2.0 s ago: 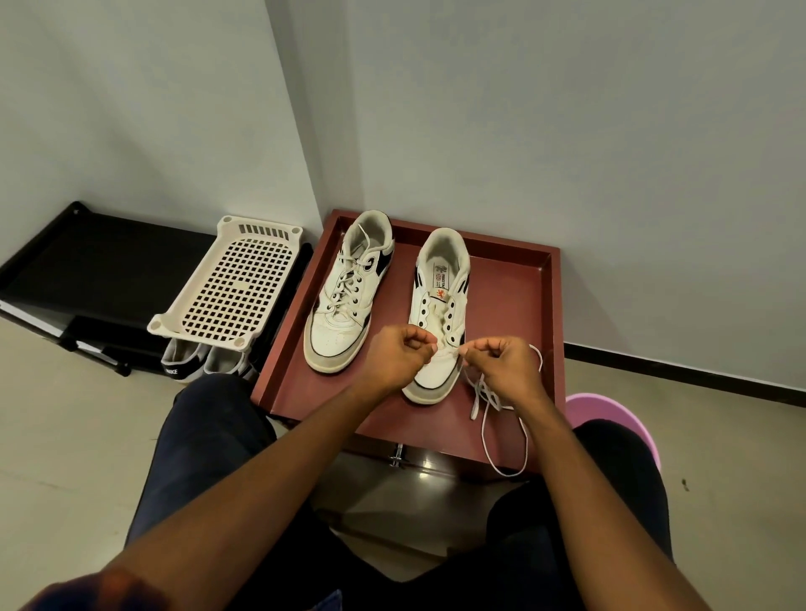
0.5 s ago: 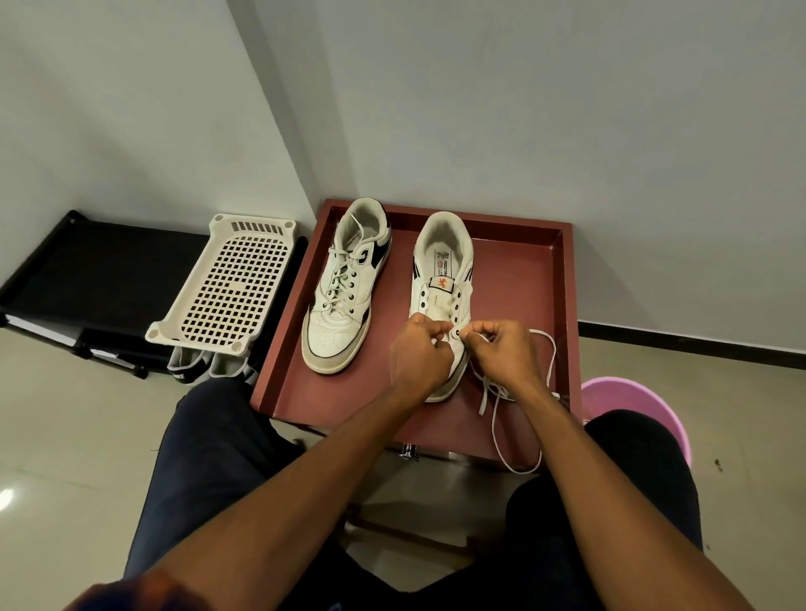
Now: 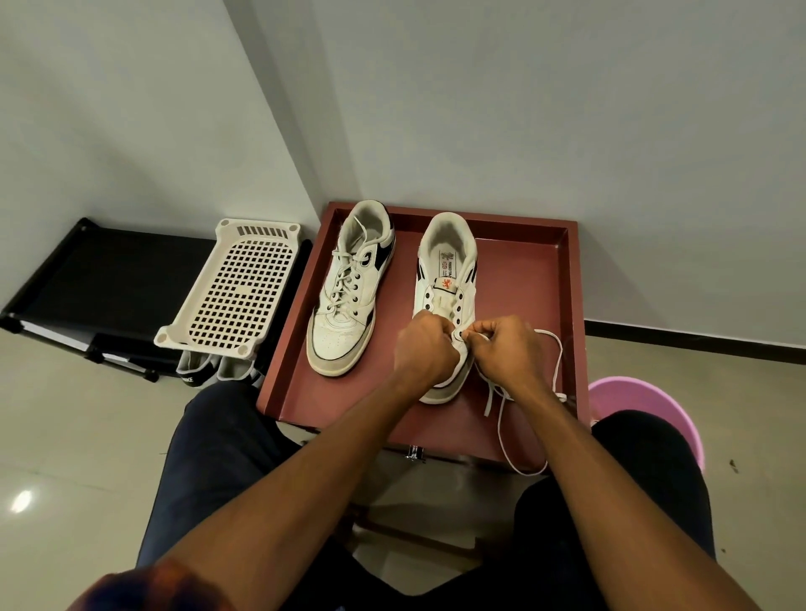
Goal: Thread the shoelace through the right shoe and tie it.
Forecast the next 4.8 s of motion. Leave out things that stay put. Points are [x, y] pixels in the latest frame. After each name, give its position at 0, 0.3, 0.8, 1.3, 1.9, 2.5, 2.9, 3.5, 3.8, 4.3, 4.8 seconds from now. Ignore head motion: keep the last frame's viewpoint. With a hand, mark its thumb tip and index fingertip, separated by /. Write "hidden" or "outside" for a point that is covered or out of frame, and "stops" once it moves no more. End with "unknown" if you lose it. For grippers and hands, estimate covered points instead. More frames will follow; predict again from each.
white shoelace: [506, 392] [504, 402] [504, 389] [505, 386] [503, 389] [499, 391] [499, 387] [486, 360] [489, 391] [502, 399] [506, 401]
left hand: [444, 335]/[451, 330] [442, 333]/[449, 329] [440, 332]/[452, 330] [447, 338]/[452, 335] [450, 338]/[453, 333] [448, 327]/[446, 324] [396, 325]/[396, 327] [298, 300]/[297, 301] [303, 313]/[304, 311] [396, 313]/[398, 312] [433, 323]/[407, 315]
right hand: [464, 331]/[463, 334] [465, 326]/[467, 330] [455, 338]/[462, 340] [459, 335]/[463, 337] [458, 333]/[463, 336] [452, 300]/[475, 312] [451, 307]/[471, 307] [365, 323]/[367, 289] [316, 319]/[318, 320] [409, 318]/[408, 321] [448, 333]/[451, 340]

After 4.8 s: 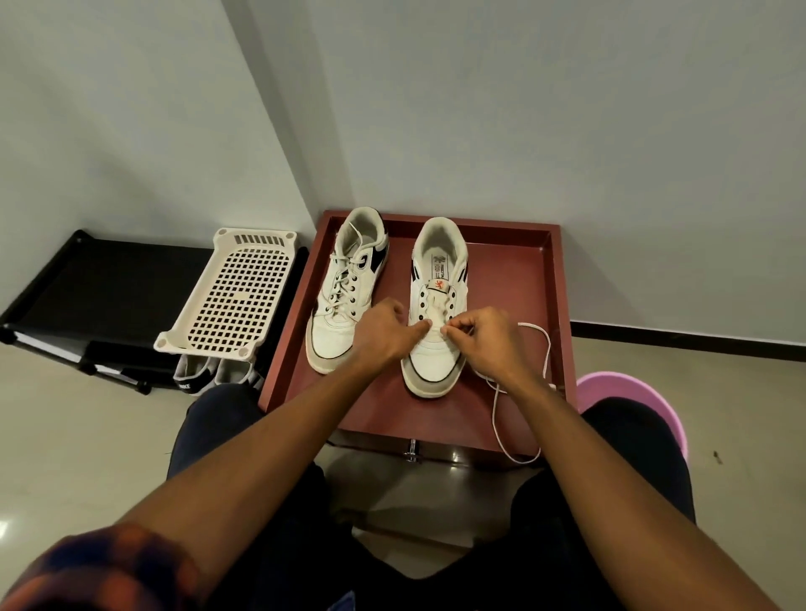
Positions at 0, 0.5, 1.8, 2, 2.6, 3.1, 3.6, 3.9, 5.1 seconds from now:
white shoelace: [499, 392] [536, 384] [494, 385] [494, 384] [493, 386] [495, 392] [539, 382] [536, 381] [517, 387]
left hand: [428, 320]/[403, 314] [401, 324]/[403, 331] [404, 330]/[410, 330] [398, 331]/[405, 334] [402, 329]/[407, 332] [406, 333]/[410, 332] [381, 320]/[388, 323] [334, 316]/[338, 315] [313, 333]/[313, 311]
right hand: [442, 329]/[445, 336] [429, 324]/[426, 327] [418, 330]/[416, 328] [417, 331]/[417, 330] [419, 333]/[419, 329] [420, 330]/[421, 332] [430, 322]/[428, 329] [424, 335]/[430, 308] [411, 356]/[418, 314]

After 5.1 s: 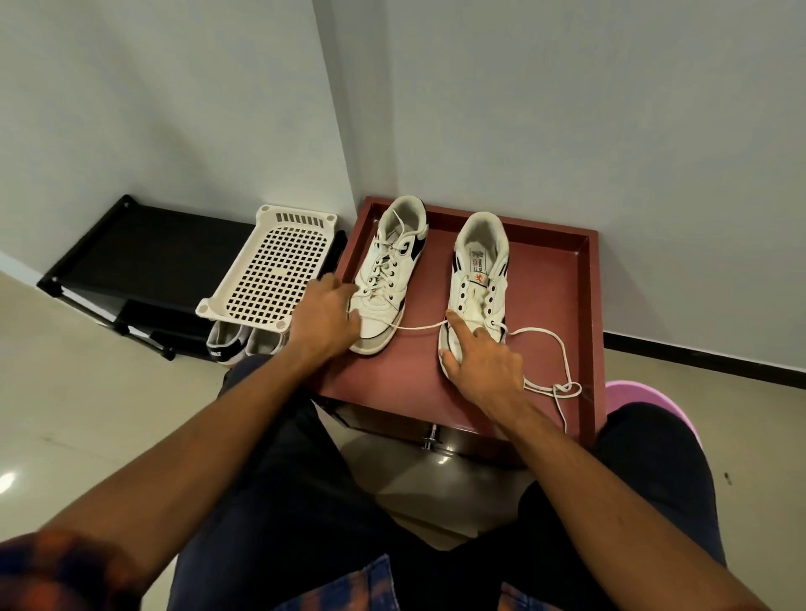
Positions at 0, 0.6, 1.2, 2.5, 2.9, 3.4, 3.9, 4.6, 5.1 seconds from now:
white shoelace: [548, 384] [551, 386] [509, 336] [507, 335] [515, 332] [540, 269] [524, 306] [499, 329] [425, 315]
left hand: [353, 313]/[353, 293] [412, 320]/[410, 334] [419, 322]/[419, 302] [479, 328]/[475, 308] [485, 338]/[493, 319] [477, 335]/[475, 310] [440, 341]/[440, 335] [434, 322]/[436, 331] [399, 316]/[401, 325]
right hand: [445, 345]/[455, 305] [446, 346]/[457, 307] [444, 345]/[454, 304] [504, 339]/[506, 338] [501, 337]/[515, 352] [574, 244]/[557, 260] [504, 275]/[494, 255] [449, 343]/[446, 302] [451, 343]/[449, 309]

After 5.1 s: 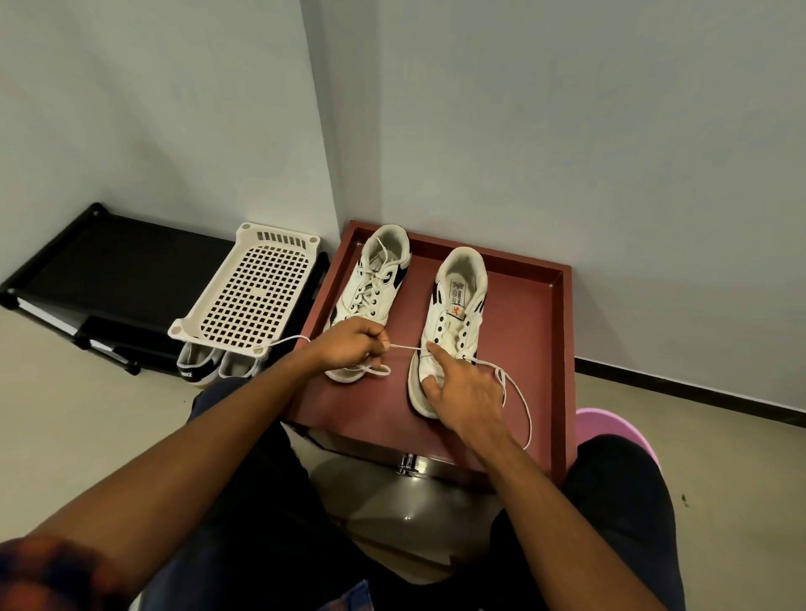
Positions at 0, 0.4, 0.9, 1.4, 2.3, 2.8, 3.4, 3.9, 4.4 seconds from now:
white shoelace: [405, 346] [410, 347] [417, 343] [456, 321] [553, 212] [620, 97] [641, 83] [639, 72] [650, 63]
white sneaker with orange tongue logo: [452, 331] [542, 311] stops
left hand: [380, 346]/[382, 357] [385, 340]/[371, 357] [391, 281]/[405, 284] [427, 226]/[458, 217] [543, 59]/[548, 69] outside outside unknown
right hand: [431, 375]/[430, 340] [476, 370]/[479, 353] [475, 367]/[467, 361] [523, 296]/[491, 263] [611, 66]/[589, 69] outside outside outside outside

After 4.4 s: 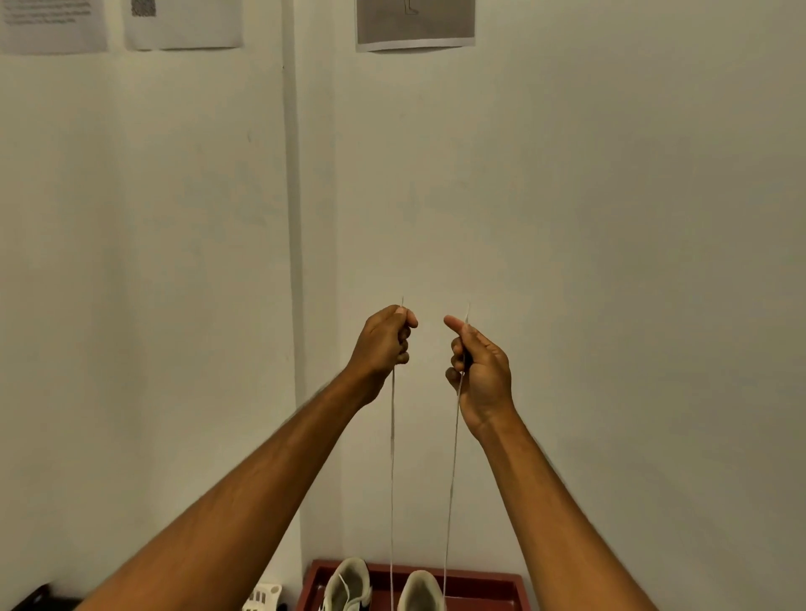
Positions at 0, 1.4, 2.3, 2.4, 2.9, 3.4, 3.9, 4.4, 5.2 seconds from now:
white shoelace: [453, 460] [441, 452] [441, 456] [450, 462] outside outside outside outside outside
white sneaker with orange tongue logo: [422, 593] [422, 593] [422, 593] [422, 593] [422, 593] [422, 593] [422, 593] outside outside
left hand: [397, 313]/[416, 329] [417, 307]/[434, 304] [416, 305]/[430, 301] [404, 314]/[418, 312] [320, 566]/[326, 566] [191, 554]/[193, 553] outside outside outside
right hand: [466, 329]/[446, 321] [440, 314]/[426, 311] [437, 314]/[423, 312] [440, 326]/[429, 324] [491, 579]/[480, 579] outside outside outside outside

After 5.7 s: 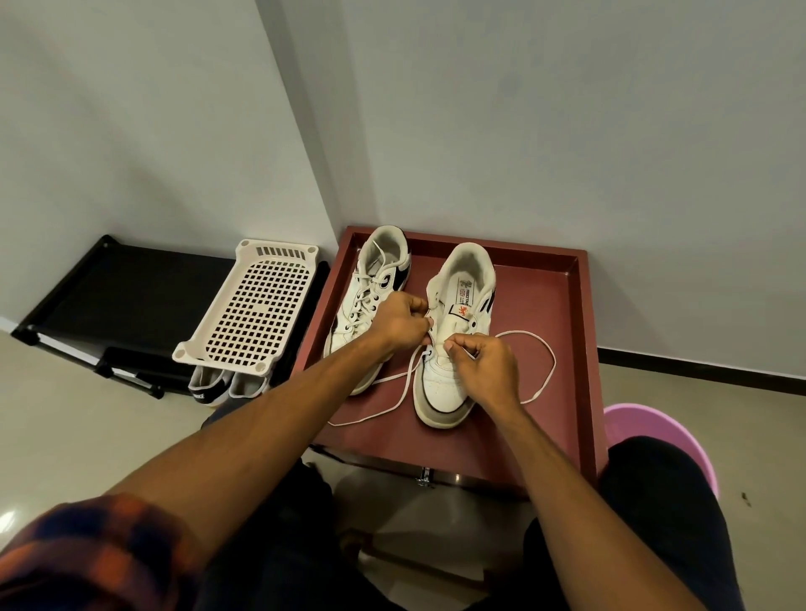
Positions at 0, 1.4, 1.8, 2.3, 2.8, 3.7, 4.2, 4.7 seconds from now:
white shoelace: [426, 353] [411, 347] [410, 357] [411, 339] [415, 351] stops
left hand: [429, 324]/[436, 320] [339, 280]/[337, 281] [408, 320]/[410, 307] [330, 267]/[328, 269] [437, 345]/[432, 337] [406, 353]/[408, 356] [412, 369]/[415, 378] [419, 361]/[414, 369]
right hand: [448, 344]/[446, 344] [443, 317]/[455, 313] [437, 318]/[455, 321] [440, 320]/[460, 320] [438, 319]/[457, 318] stops

